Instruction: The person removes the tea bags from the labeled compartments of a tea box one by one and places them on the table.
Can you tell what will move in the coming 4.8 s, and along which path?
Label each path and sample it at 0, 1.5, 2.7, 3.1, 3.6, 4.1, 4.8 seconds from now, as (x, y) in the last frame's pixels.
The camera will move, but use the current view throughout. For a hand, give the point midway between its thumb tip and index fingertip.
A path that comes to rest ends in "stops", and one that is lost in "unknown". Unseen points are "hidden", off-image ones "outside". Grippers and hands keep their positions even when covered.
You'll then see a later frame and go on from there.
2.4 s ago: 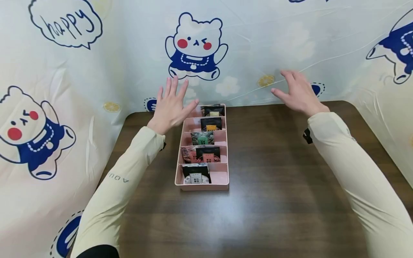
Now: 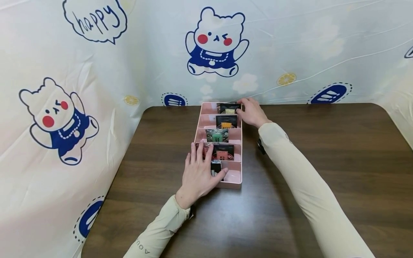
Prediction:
black tea bag with pale yellow label: (230, 109) (227, 110) (230, 107) (230, 107) (230, 104) (234, 98) (245, 101)
right hand: (232, 106) (230, 109) (233, 103) (233, 101) (234, 98) (238, 93) (249, 91)

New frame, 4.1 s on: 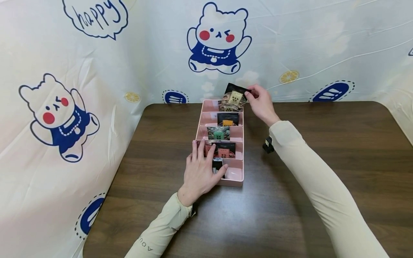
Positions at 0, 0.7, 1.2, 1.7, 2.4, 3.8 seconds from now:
black tea bag with pale yellow label: (236, 96) (247, 99) (252, 101) (258, 104) (260, 112) (260, 123)
right hand: (240, 91) (251, 88) (255, 90) (261, 94) (263, 102) (260, 113)

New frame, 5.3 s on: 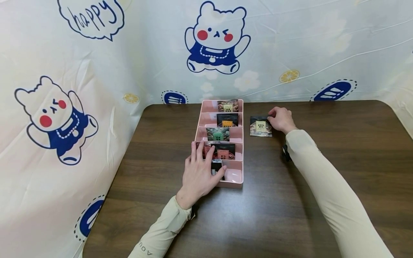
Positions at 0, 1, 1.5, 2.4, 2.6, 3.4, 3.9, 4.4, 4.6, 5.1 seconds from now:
right hand: (264, 115) (261, 113) (250, 106) (233, 101) (232, 101) (232, 103) (230, 106) stops

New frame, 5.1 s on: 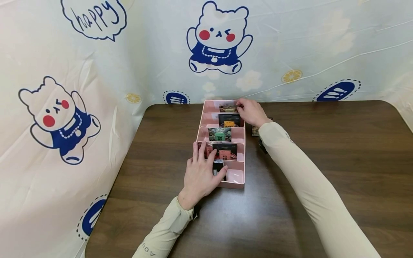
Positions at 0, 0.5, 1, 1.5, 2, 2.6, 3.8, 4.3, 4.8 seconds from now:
black tea bag with pale yellow label: (228, 108) (229, 108) (229, 108) (229, 108) (232, 107) (233, 105) (244, 100) (252, 104) (261, 105)
right hand: (231, 107) (231, 106) (231, 106) (232, 107) (234, 106) (234, 101) (248, 93) (255, 95) (265, 96)

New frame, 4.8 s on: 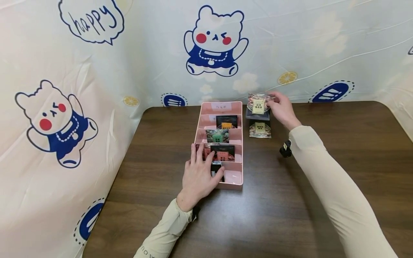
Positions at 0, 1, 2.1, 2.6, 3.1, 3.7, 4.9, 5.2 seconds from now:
black tea bag with pale yellow label: (258, 107) (279, 112) (291, 124) (292, 127) stops
right hand: (262, 97) (282, 102) (292, 114) (293, 118) (295, 120) (293, 120) (295, 117) (286, 114)

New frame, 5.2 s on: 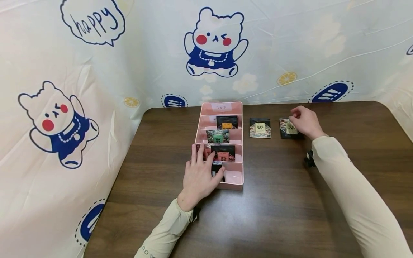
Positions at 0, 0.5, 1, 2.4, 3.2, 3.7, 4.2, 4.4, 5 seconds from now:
right hand: (286, 114) (257, 112) (235, 117) (228, 121) (228, 124) (227, 123) (226, 122) (226, 122) (227, 118)

